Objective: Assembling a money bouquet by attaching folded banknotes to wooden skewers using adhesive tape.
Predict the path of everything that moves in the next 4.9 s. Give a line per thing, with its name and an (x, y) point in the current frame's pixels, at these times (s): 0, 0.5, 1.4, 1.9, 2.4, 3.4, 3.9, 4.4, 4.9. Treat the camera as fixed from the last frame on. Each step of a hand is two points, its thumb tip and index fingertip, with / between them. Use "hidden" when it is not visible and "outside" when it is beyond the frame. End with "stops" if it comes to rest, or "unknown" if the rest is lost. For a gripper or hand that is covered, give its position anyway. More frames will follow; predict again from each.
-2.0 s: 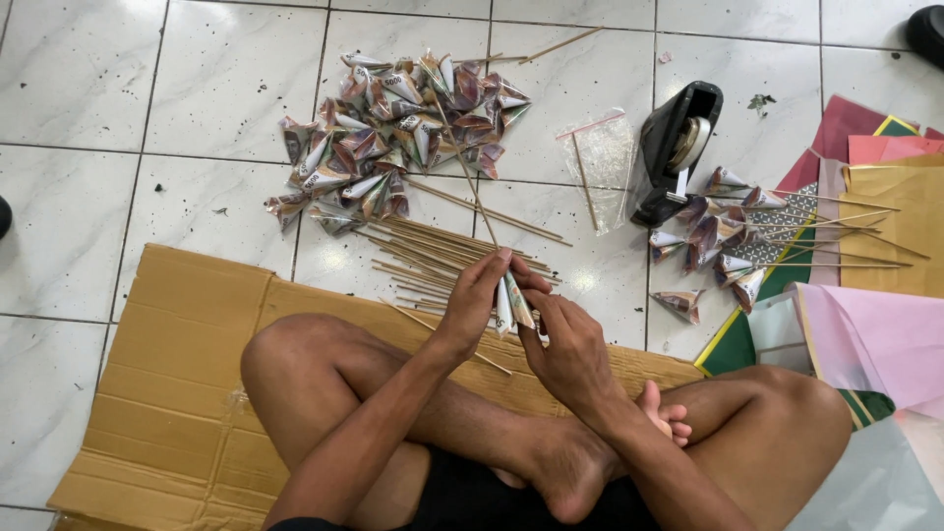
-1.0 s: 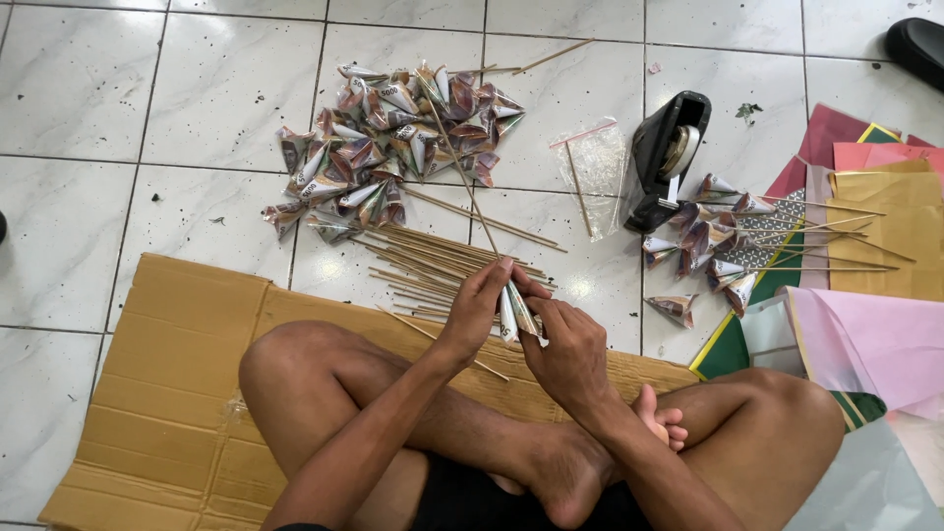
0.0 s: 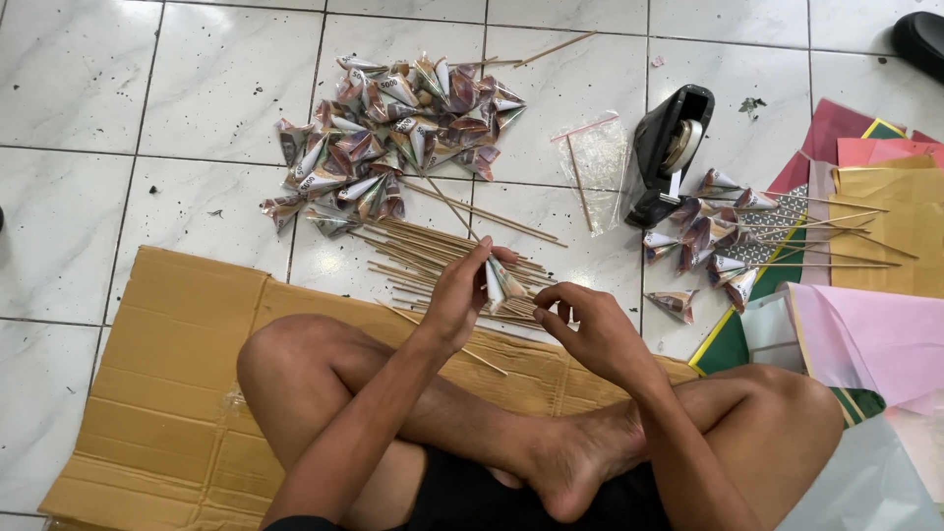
folded banknote cone: (500, 283) (491, 286) (535, 306) (530, 304) (513, 313) (514, 309) (518, 308) (516, 314) (514, 315)
wooden skewer: (450, 208) (459, 214) (667, 199) (662, 236) (631, 189) (634, 220) (637, 228) (639, 234) (634, 227)
left hand: (488, 244)/(513, 260) (492, 245)/(507, 274) (551, 312)/(553, 321) (555, 306)/(560, 301) (526, 276)/(541, 285) (533, 281)/(542, 288) (536, 285)/(544, 291) (533, 289)/(544, 291) (529, 286)/(536, 279)
right hand: (539, 316)/(533, 306) (538, 305)/(531, 300) (564, 279)/(560, 278) (572, 280)/(569, 273) (687, 217)/(684, 215) (692, 191)/(688, 192) (666, 213)/(663, 216) (650, 220)/(645, 222) (568, 300)/(578, 266)

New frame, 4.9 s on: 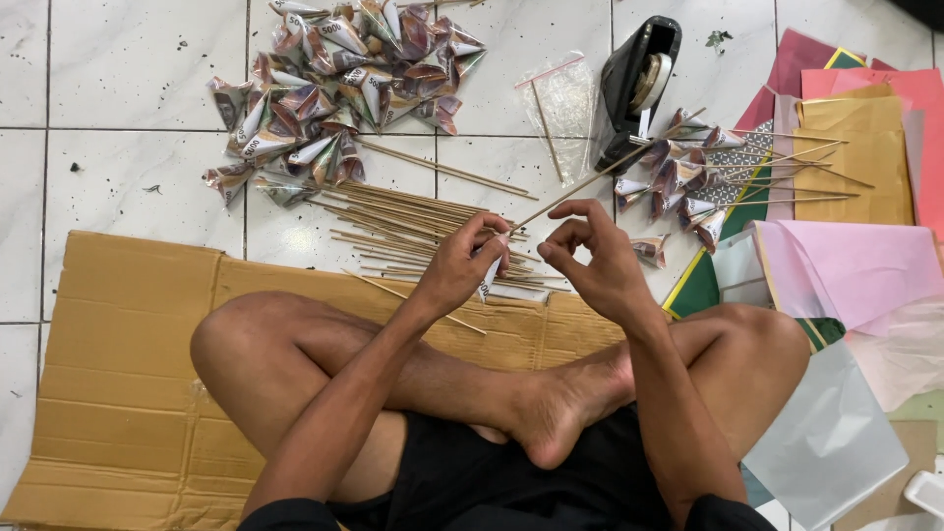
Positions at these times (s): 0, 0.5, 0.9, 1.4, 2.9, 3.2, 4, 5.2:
folded banknote cone: (490, 271) (489, 275) (489, 257) (504, 253) (483, 283) (487, 295) (486, 298) (498, 297)
wooden skewer: (608, 170) (610, 178) (609, 179) (608, 183) (634, 167) (616, 153) (613, 154) (616, 170)
left hand: (502, 241)/(510, 232) (504, 245)/(512, 239) (508, 253)/(511, 239) (513, 254)/(518, 224) (508, 252)/(514, 247) (514, 270)/(515, 263) (517, 272)/(523, 270) (523, 281)/(528, 294)
right hand: (544, 251)/(552, 215) (518, 241)/(529, 219) (515, 239)/(531, 222) (516, 233)/(535, 222) (518, 251)/(515, 240) (519, 253)/(518, 252) (517, 266)/(516, 262) (523, 263)/(522, 267)

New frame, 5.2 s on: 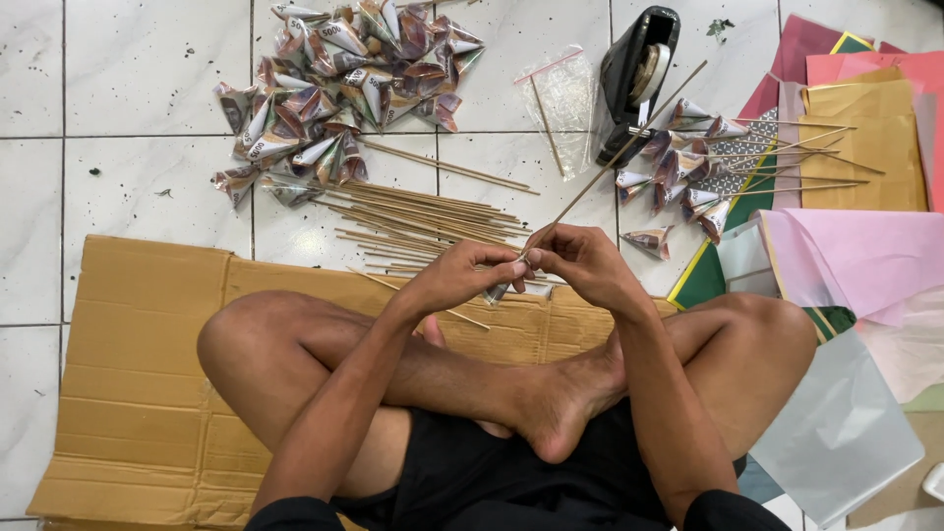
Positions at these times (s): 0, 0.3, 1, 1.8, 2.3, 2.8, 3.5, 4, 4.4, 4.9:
folded banknote cone: (500, 288) (503, 284) (498, 291) (497, 289) (503, 273) (698, 195) hidden hidden hidden hidden
wooden skewer: (615, 158) (608, 164) (593, 184) (616, 152) (628, 139) (776, 151) hidden hidden hidden hidden
folded banknote cone: hidden hidden hidden hidden hidden hidden (342, 155) (352, 163) (355, 171) (374, 202)
wooden skewer: (448, 167) (448, 167) (448, 167) (448, 167) (448, 167) (448, 167) (448, 167) (443, 167) (447, 174) (491, 218)
left hand: (525, 271)/(529, 284) (523, 259)/(529, 284) (523, 248)/(543, 285) (514, 267)/(526, 258) (512, 242)/(508, 233) (438, 178)/(424, 176) (346, 161)/(337, 161) (336, 163)/(339, 148) (340, 171)/(340, 149) (352, 186)/(360, 178)
right hand: (524, 254)/(524, 258) (522, 260)/(525, 260) (517, 265)/(513, 263) (514, 251)/(514, 248) (530, 234)/(530, 237) (708, 192)/(698, 212) (534, 239)/(537, 242) (526, 196)/(525, 192) (533, 210)/(534, 205) (577, 215)/(572, 212)

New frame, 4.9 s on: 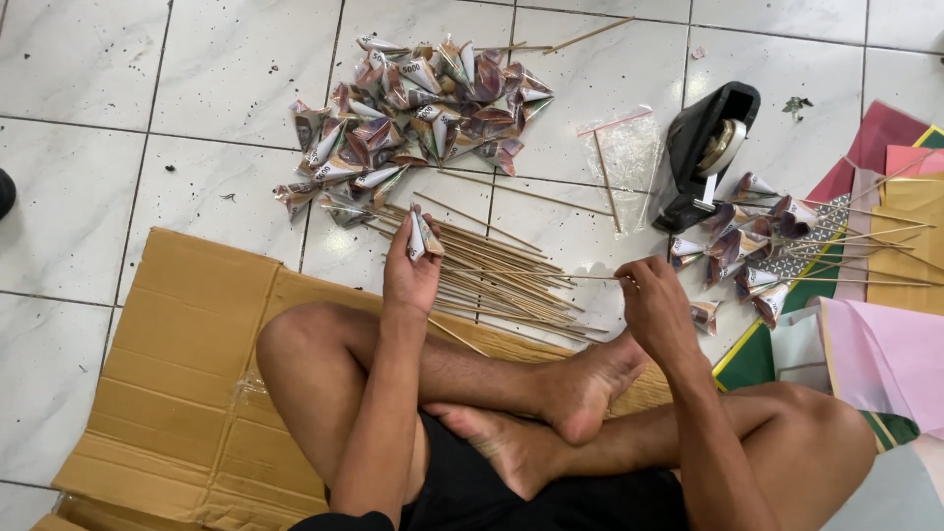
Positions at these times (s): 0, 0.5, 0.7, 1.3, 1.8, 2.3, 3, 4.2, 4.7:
folded banknote cone: (422, 236) (401, 243) (403, 246) (407, 250) (405, 246) (418, 252) (401, 249) stops
wooden skewer: (538, 274) (539, 246) (541, 247) (545, 240) (569, 273) (502, 280) (494, 301) (472, 310) (466, 310)
left hand: (404, 220)/(413, 210) (381, 228)/(395, 228) (383, 227)/(396, 228) (387, 227)/(399, 235) (389, 229)/(404, 227) (398, 230)/(409, 238) (385, 237)/(391, 236) (372, 228)/(387, 235) (370, 224)/(386, 230)
right hand: (625, 281)/(619, 276) (645, 284)/(637, 278) (634, 292)/(629, 286) (632, 285)/(636, 266) (661, 302)/(668, 293) (571, 318)/(574, 307) (570, 339)/(571, 338) (530, 344)/(528, 343) (516, 350)/(517, 347)

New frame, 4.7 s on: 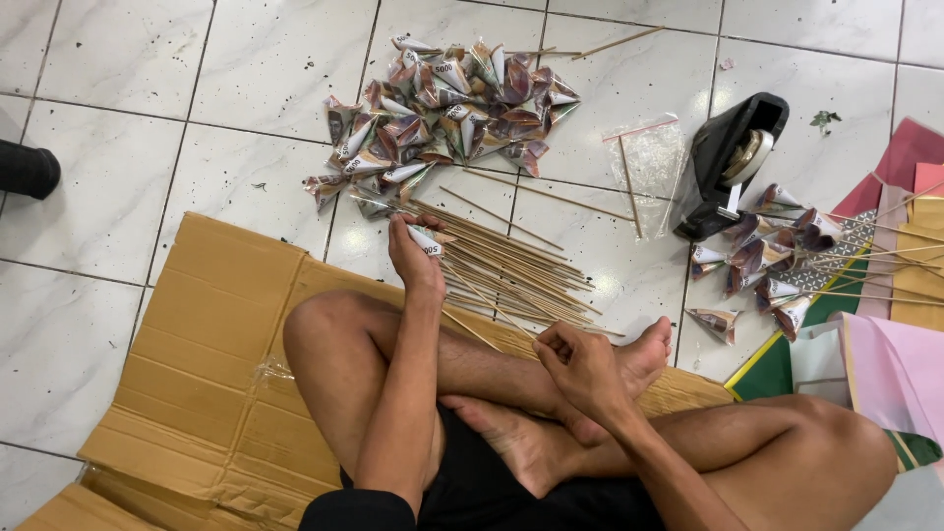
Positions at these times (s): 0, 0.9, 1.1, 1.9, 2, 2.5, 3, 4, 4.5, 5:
folded banknote cone: (426, 242) (447, 241) (451, 241) (516, 272) (502, 261) (492, 261) (494, 277) (534, 307) (545, 313) (554, 318)
wooden skewer: (488, 304) (484, 289) (485, 287) (492, 228) (475, 226) (466, 228) (482, 264) (489, 228) (494, 228) (500, 224)
left hand: (395, 218)/(410, 225) (414, 211)/(433, 223) (418, 211)/(438, 222) (495, 232)/(515, 246) (476, 223)/(498, 235) (459, 220)/(483, 229) (462, 241)/(488, 249) (507, 268)/(526, 279) (516, 272)/(536, 285) (525, 273)/(548, 285)
right hand: (534, 347)/(535, 345) (526, 339)/(523, 346) (526, 338)/(528, 340) (530, 325)/(529, 323) (527, 334)/(525, 325) (532, 343)/(524, 333) (546, 335)/(540, 330) (545, 330)/(570, 297) (549, 327)/(566, 302) (548, 330)/(566, 303)

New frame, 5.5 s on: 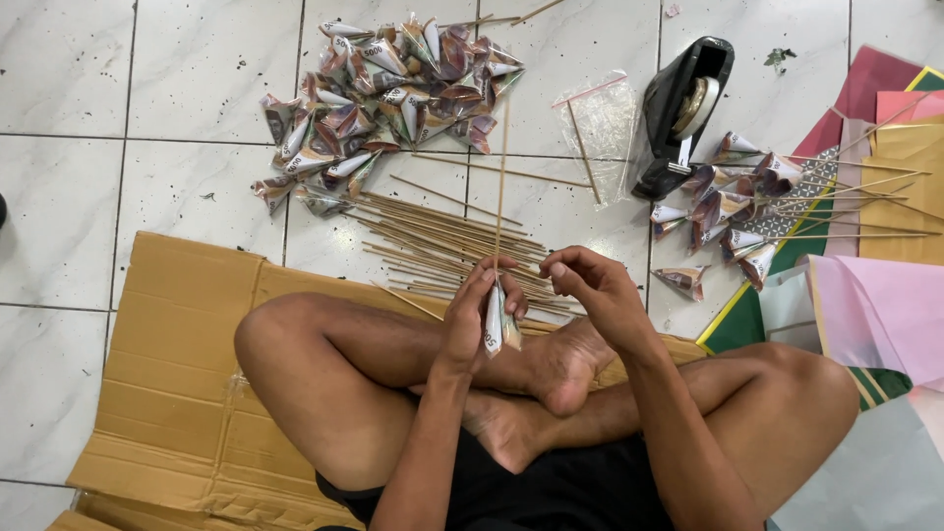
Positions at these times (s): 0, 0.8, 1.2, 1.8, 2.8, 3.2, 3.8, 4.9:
folded banknote cone: (499, 320) (512, 288) (497, 294) (500, 297) (505, 294) (506, 287) (503, 287) (515, 291)
wooden skewer: (501, 192) (610, 223) (615, 219) (611, 209) (553, 170) (538, 171) (541, 171) (550, 178)
left hand: (493, 274)/(514, 265) (536, 287)/(539, 273) (516, 289)/(529, 278) (518, 294)/(528, 282) (513, 274)/(519, 270) (513, 267)/(519, 263) (516, 269)/(522, 265) (523, 271)/(530, 267)
right hand: (551, 272)/(541, 266) (539, 271)/(538, 272) (537, 266)/(537, 267) (535, 268)/(539, 277) (541, 268)/(538, 264) (691, 151)/(695, 150) (690, 153)/(686, 154) (651, 201)/(645, 205)

